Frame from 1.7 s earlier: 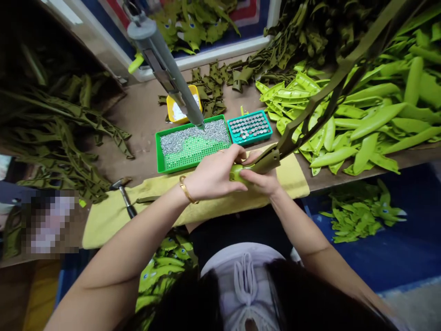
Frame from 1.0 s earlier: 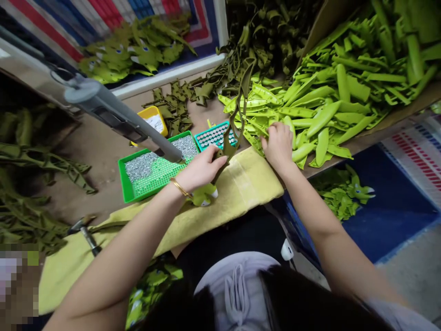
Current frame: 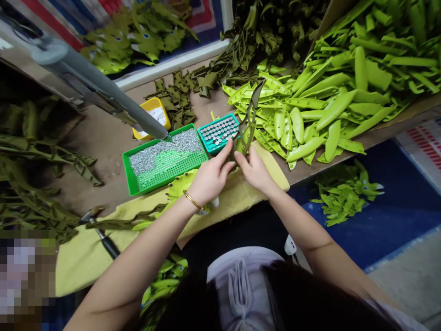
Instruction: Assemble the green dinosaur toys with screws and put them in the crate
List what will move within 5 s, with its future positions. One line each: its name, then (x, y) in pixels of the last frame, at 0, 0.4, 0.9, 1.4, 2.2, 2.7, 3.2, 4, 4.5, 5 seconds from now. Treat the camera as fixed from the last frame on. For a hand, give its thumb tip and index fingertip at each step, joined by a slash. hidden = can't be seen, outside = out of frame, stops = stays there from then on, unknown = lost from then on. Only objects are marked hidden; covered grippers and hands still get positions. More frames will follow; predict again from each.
green dinosaur toy bow: (193, 191) (201, 195) (185, 206) (189, 204) (183, 199) (183, 206) (188, 205) (177, 210) stops
lime green limb cover: (245, 135) (243, 141) (239, 163) hidden hidden hidden hidden hidden hidden hidden
lime green limb cover: hidden hidden (298, 97) (234, 177) (238, 163) (235, 168) (234, 172) (226, 181) stops
gray electric screwdriver: (100, 92) (100, 92) (100, 92) (100, 92) (100, 92) (100, 92) (100, 92) (100, 92) (137, 81) (153, 93)
left hand: (234, 164)/(232, 141) (237, 167)/(235, 155) (226, 184)/(228, 180) (231, 176)/(228, 180) (231, 183)/(227, 179) (234, 186)/(227, 181) (247, 171)/(233, 173) (194, 163)/(188, 160) (204, 150)/(182, 116) (185, 138)/(172, 111)
right hand: (238, 149)/(239, 148) (254, 135)/(251, 135) (290, 110)/(292, 101) (239, 176)/(229, 176) (244, 165)/(243, 159) (243, 162)/(243, 169) (248, 155)/(248, 167) (204, 128)/(206, 130) (121, 109)/(135, 103) (146, 120)/(157, 111)

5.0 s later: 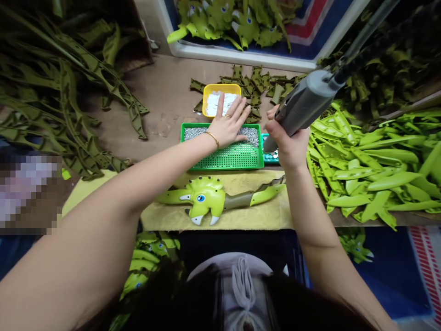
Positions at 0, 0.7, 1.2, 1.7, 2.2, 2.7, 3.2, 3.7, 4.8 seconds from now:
green dinosaur toy bow: (207, 198) (208, 199) (198, 188) (198, 190) (202, 189) stops
lime green limb cover: (267, 195) (264, 194) (261, 189) (260, 190) (259, 190) (259, 190) (255, 192) stops
gray electric screwdriver: (301, 108) (288, 128) (351, 202) (319, 159) (296, 129) (294, 129) (307, 197) (294, 192) (291, 178)
left hand: (253, 139)/(254, 109) (245, 203)/(250, 191) (243, 199)/(245, 187) (243, 199)/(245, 188) (234, 197)/(240, 192) (238, 198)/(236, 194) stops
right hand: (268, 121)/(264, 112) (264, 129)/(264, 121) (312, 196)/(324, 182) unknown

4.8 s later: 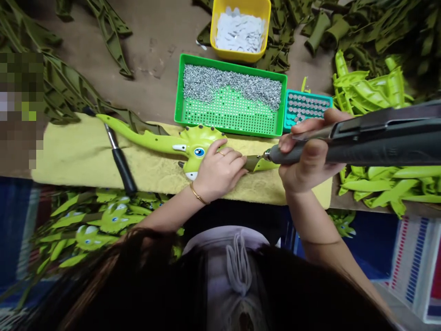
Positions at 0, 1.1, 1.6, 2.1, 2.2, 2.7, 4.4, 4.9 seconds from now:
gray electric screwdriver: (365, 140) (326, 51) (291, 176) (314, 117) (318, 42) (291, 34) (182, 149) (241, 95)
left hand: (247, 167)/(246, 162) (195, 167)/(188, 163) (197, 165)/(187, 162) (198, 167)/(190, 165) (201, 168)/(193, 165) (201, 167)/(194, 165) (208, 182)/(195, 164) (213, 182)/(198, 170)
right hand: (307, 149)/(328, 117) (282, 51)/(292, 42) (233, 188)/(249, 134) (265, 100)/(308, 47) (262, 59)/(291, 20) (245, 42)/(260, 45) (167, 165)/(174, 89) unknown

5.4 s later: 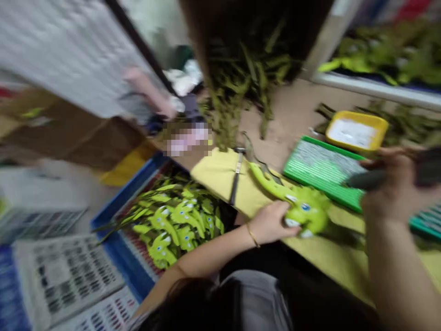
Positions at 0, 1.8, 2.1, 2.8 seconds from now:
green dinosaur toy bow: (308, 208) (308, 201) (309, 202) (318, 203)
gray electric screwdriver: (413, 172) hidden hidden (424, 153)
left hand: (301, 233)/(292, 215) (284, 182)/(272, 180) stops

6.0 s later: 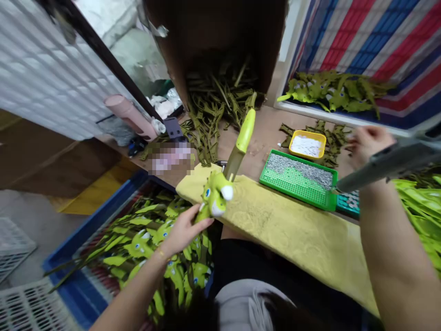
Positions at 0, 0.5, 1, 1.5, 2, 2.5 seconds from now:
green dinosaur toy bow: (216, 194) (244, 185) (236, 189) (182, 216) (183, 243) (182, 246)
lime green limb cover: (246, 131) (271, 127) (256, 128) (195, 150) (209, 183) (214, 190)
small black-handled hammer: (223, 165) (223, 165) (223, 165) (218, 189) (236, 190) (240, 216)
left hand: (210, 218)/(206, 212) (233, 200)/(241, 213) (222, 207)/(234, 217) (177, 237)/(180, 240) (176, 266)/(167, 274) (173, 267)/(157, 279)

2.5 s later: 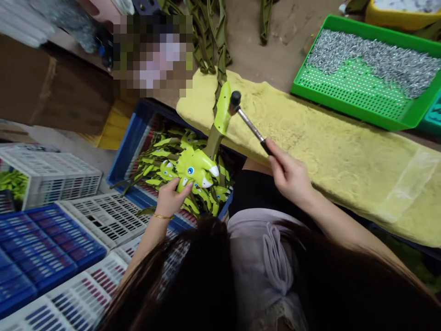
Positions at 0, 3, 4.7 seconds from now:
green dinosaur toy bow: (196, 169) (173, 169) hidden
small black-handled hammer: (258, 136) (239, 104) hidden
left hand: (190, 184)/(177, 192) (171, 174)/(174, 175) (353, 226)/(360, 229)
right hand: (270, 161)/(263, 141) (242, 140)/(248, 117) (395, 295)/(392, 289)

